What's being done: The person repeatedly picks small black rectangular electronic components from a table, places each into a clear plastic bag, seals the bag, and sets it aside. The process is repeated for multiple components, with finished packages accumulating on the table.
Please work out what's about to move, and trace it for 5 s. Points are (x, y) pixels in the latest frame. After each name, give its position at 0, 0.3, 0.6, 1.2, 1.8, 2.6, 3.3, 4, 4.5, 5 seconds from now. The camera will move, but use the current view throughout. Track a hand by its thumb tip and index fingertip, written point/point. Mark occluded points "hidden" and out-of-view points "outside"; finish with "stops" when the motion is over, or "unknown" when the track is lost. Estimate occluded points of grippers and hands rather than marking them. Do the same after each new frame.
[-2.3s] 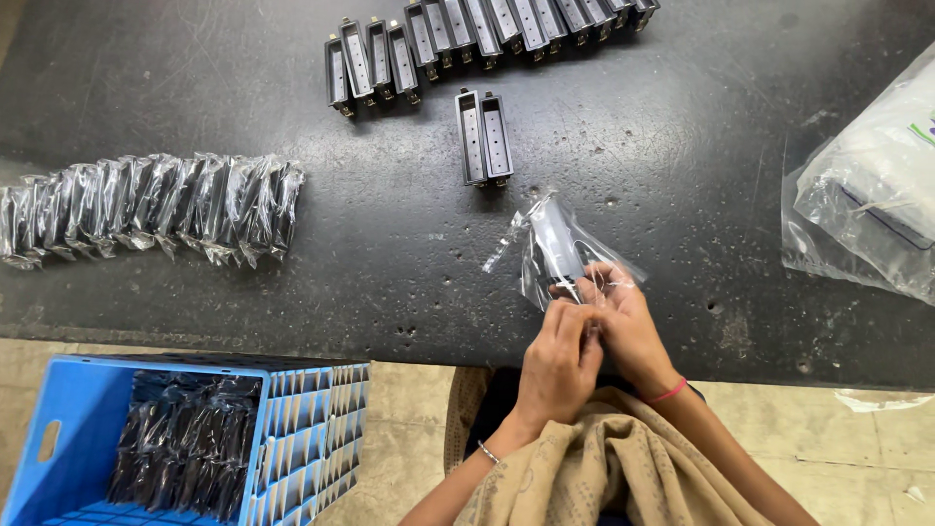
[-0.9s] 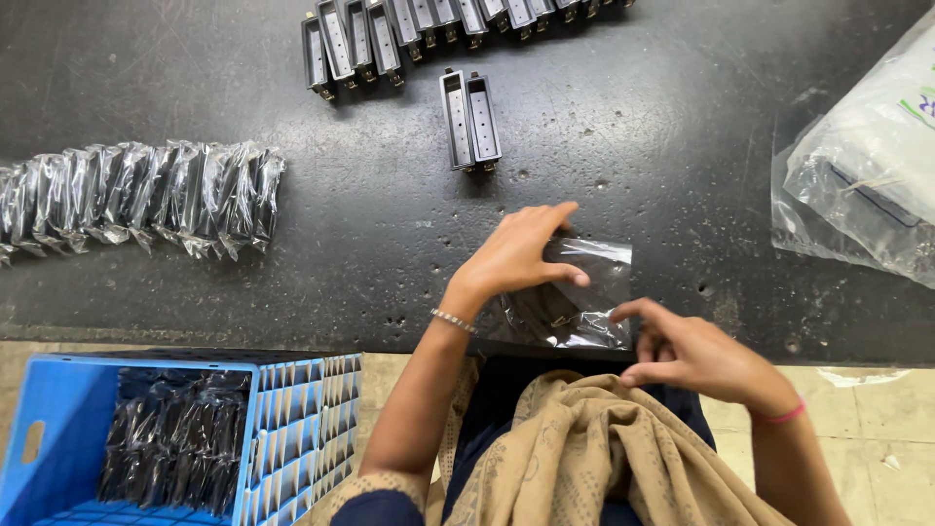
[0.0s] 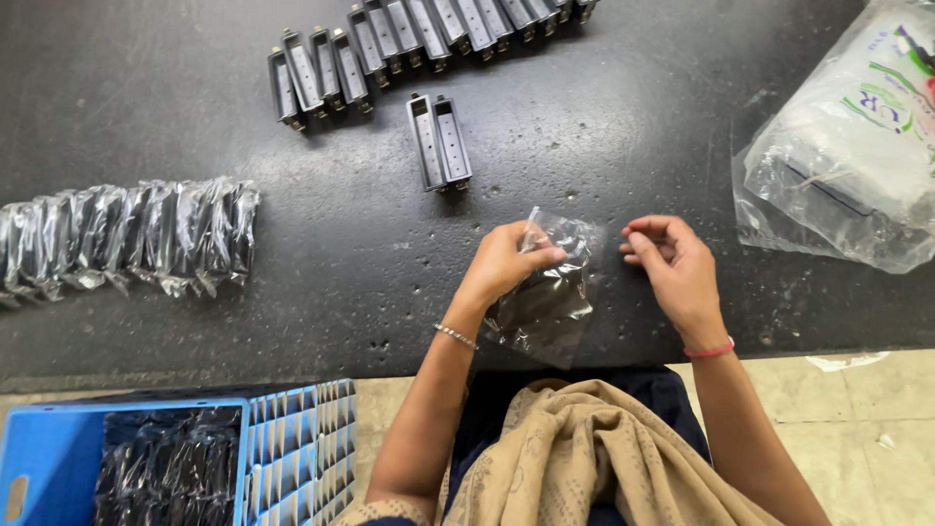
black component in clear plastic bag: (544, 295) (541, 292) (537, 289) (539, 313) (546, 323) (537, 316) (532, 299) stops
left hand: (563, 254)/(544, 251) (540, 250)/(525, 257) (506, 245)/(493, 243) (538, 276)/(528, 266) (540, 314)/(536, 280) (543, 292)/(527, 264) (535, 294)/(523, 271) (531, 308)/(537, 286) (532, 304)/(531, 283) (528, 302)/(526, 282)
right hand: (634, 236)/(631, 226) (583, 286)/(575, 249) (568, 284)/(558, 260) (567, 306)/(553, 282) (573, 312)/(558, 286) (556, 305)/(543, 274) (556, 290)/(539, 258) (552, 276)/(542, 268) (548, 308)/(533, 277) (542, 289)/(533, 273)

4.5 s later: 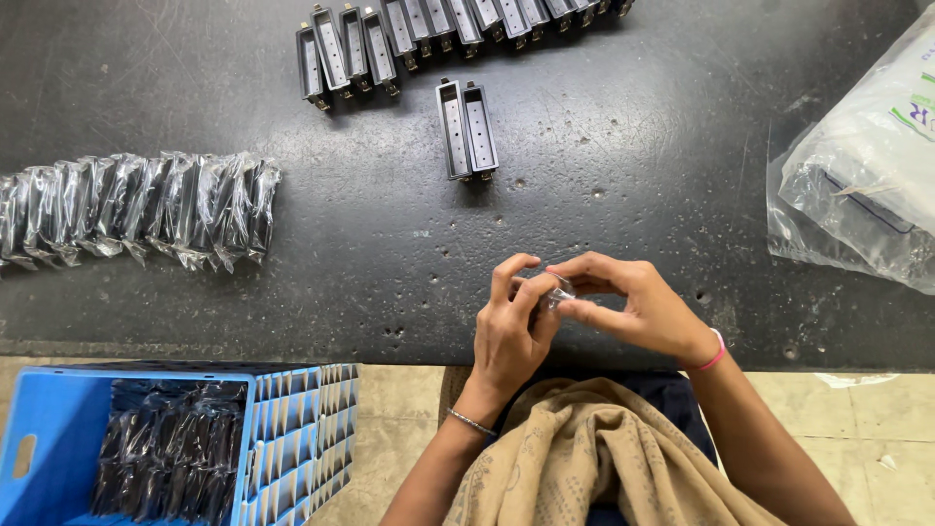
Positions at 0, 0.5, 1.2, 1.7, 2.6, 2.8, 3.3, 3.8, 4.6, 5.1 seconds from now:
black component in clear plastic bag: (554, 297) (549, 296) (543, 300) (554, 282) (209, 203) (206, 202) (215, 197) stops
black rectangular component: (453, 130) (453, 130) (453, 130) (453, 130) (453, 130) (453, 130) (453, 130) (453, 130) (523, 158) (577, 174)
black rectangular component: (479, 129) (479, 129) (479, 129) (479, 129) (479, 129) (479, 129) (479, 129) (479, 129) (585, 146) (617, 167)
left hand: (553, 302)/(554, 281) (548, 300)/(549, 280) (547, 305)/(534, 277) (556, 294)/(545, 261) (237, 174)/(200, 128) (243, 169)/(205, 124) (231, 164)/(205, 123) (492, 182)/(466, 142) (536, 205)/(522, 194) (571, 232)/(547, 196)
right hand: (570, 308)/(556, 275) (564, 288)/(555, 271) (559, 298)/(555, 273) (572, 279)/(567, 254) (561, 275)/(554, 257) (560, 278)/(553, 260) (557, 282)/(551, 265) (547, 287)/(542, 273) (579, 193)/(587, 173) (711, 225)/(717, 214)

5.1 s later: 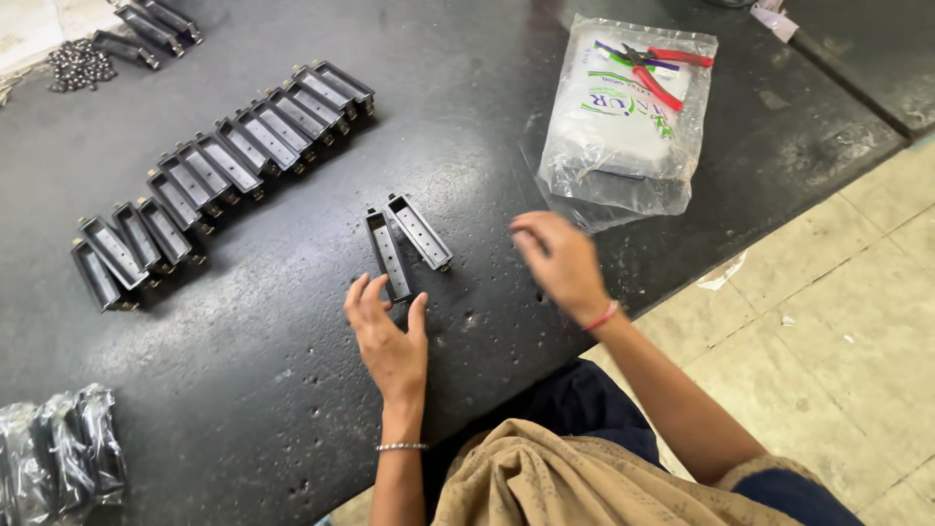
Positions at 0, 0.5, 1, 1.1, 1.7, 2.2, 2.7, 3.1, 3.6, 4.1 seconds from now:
clear plastic bag: hidden (590, 207) (484, 331) (474, 336) (458, 377) (466, 375) stops
left hand: (421, 297)/(383, 279) (460, 320)/(446, 303) (425, 316)/(428, 303) (413, 318)/(414, 306) (419, 328)/(416, 326) (420, 328)/(429, 342) (414, 329)/(421, 338) (416, 331)/(424, 321) (399, 325)/(410, 334) (399, 326)/(412, 337)
right hand: (520, 237)/(520, 226) (568, 218)/(569, 214) (481, 403)/(476, 400) (470, 410)/(465, 401) (441, 328)/(440, 318) (440, 323)/(445, 328) (444, 324)/(453, 329) (445, 320)/(450, 326) (448, 317)/(445, 319) (459, 309)/(462, 324)

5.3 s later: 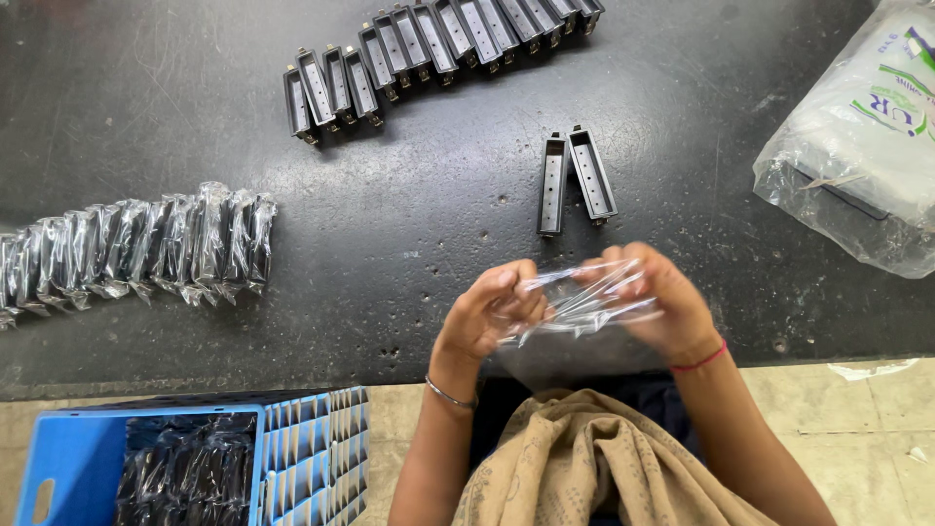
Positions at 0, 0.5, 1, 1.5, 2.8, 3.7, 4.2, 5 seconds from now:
black rectangular component: (552, 186) (552, 186) (552, 186) (552, 186) (556, 215) (535, 285) (517, 257) (491, 278)
clear plastic bag: (577, 314) (585, 338) (632, 257) (565, 300) (454, 268) (495, 271) (506, 267) (504, 280)
left hand: (513, 274)/(515, 294) (560, 273)/(575, 275) (620, 347)/(630, 363) (493, 273)/(487, 269) (505, 274)/(495, 246) (555, 293)/(547, 261) (560, 301)/(553, 259) (573, 343)/(566, 307)
right hand: (643, 275)/(637, 297) (584, 322)/(573, 318) (572, 268)/(617, 192) (515, 348)/(508, 264) (549, 269)/(566, 253) (577, 307)/(577, 311) (557, 297)/(547, 285) (567, 318)/(542, 300)

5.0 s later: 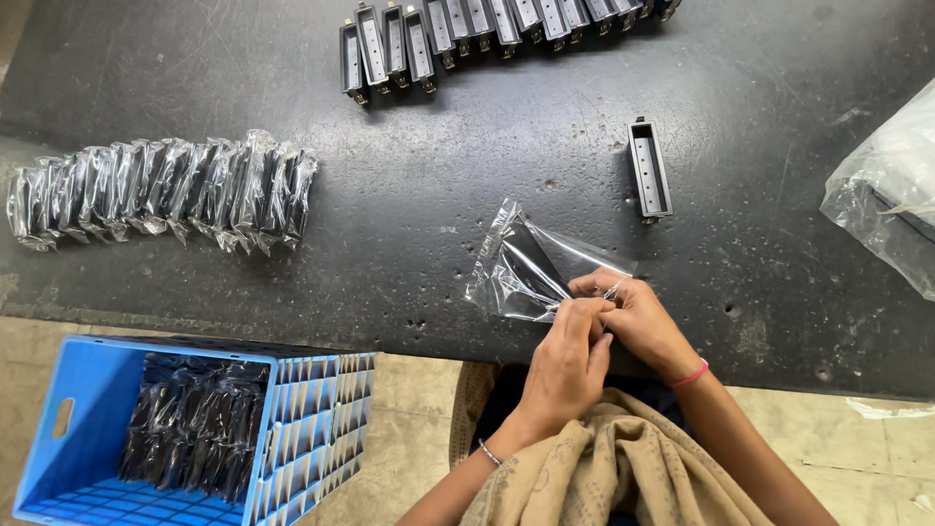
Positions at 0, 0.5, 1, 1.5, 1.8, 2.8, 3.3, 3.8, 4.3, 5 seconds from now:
black rectangular component: (532, 263) (522, 265) (528, 279) (540, 288) (556, 270) (565, 282) (576, 308) (575, 332) (584, 337) (559, 301)
clear plastic bag: (541, 267) (530, 266) (548, 277) (542, 276) (553, 267) (561, 282) (573, 308) (573, 326) (582, 329) (570, 291)
left hand: (606, 340)/(605, 303) (602, 344)/(593, 314) (526, 269)/(540, 228) (569, 249)/(564, 240) (543, 235)/(512, 219) (532, 241)/(527, 239) (576, 283)/(569, 278) (575, 272)/(553, 275) (578, 310)/(565, 275) (563, 292)/(553, 269)
right hand: (598, 315)/(574, 293) (577, 315)/(562, 298) (623, 301)/(609, 290) (656, 308)/(643, 301) (644, 293)/(631, 287) (589, 288)/(578, 265) (592, 299)/(584, 280) (590, 327)/(575, 299) (599, 329)/(580, 304) (590, 319)/(604, 260)

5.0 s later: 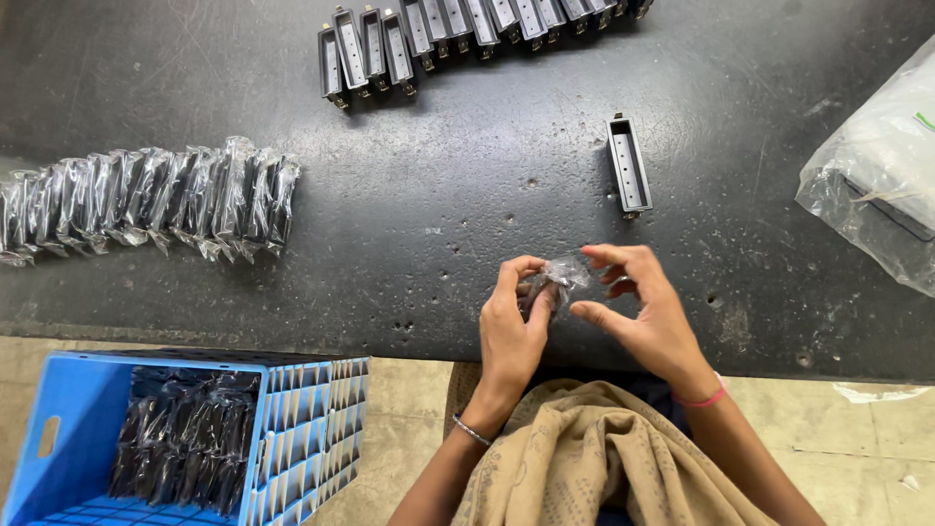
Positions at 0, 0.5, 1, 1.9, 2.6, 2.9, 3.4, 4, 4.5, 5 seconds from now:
left hand: (549, 288)/(538, 265) (555, 288)/(543, 267) (560, 297)/(551, 276) (538, 311)/(562, 279) (550, 301)/(549, 276) (545, 300)/(554, 277) (548, 299)/(556, 277) (547, 300)/(550, 276) (544, 304)/(557, 271) (543, 297)/(547, 274)
right hand: (575, 314)/(588, 255) (626, 257)/(607, 255) (584, 295)/(572, 264) (577, 285)/(564, 273) (575, 293)/(561, 268) (569, 283)/(566, 263) (573, 309)/(563, 275) (571, 289)/(562, 275) (574, 283)/(569, 270) (569, 297)/(555, 277)

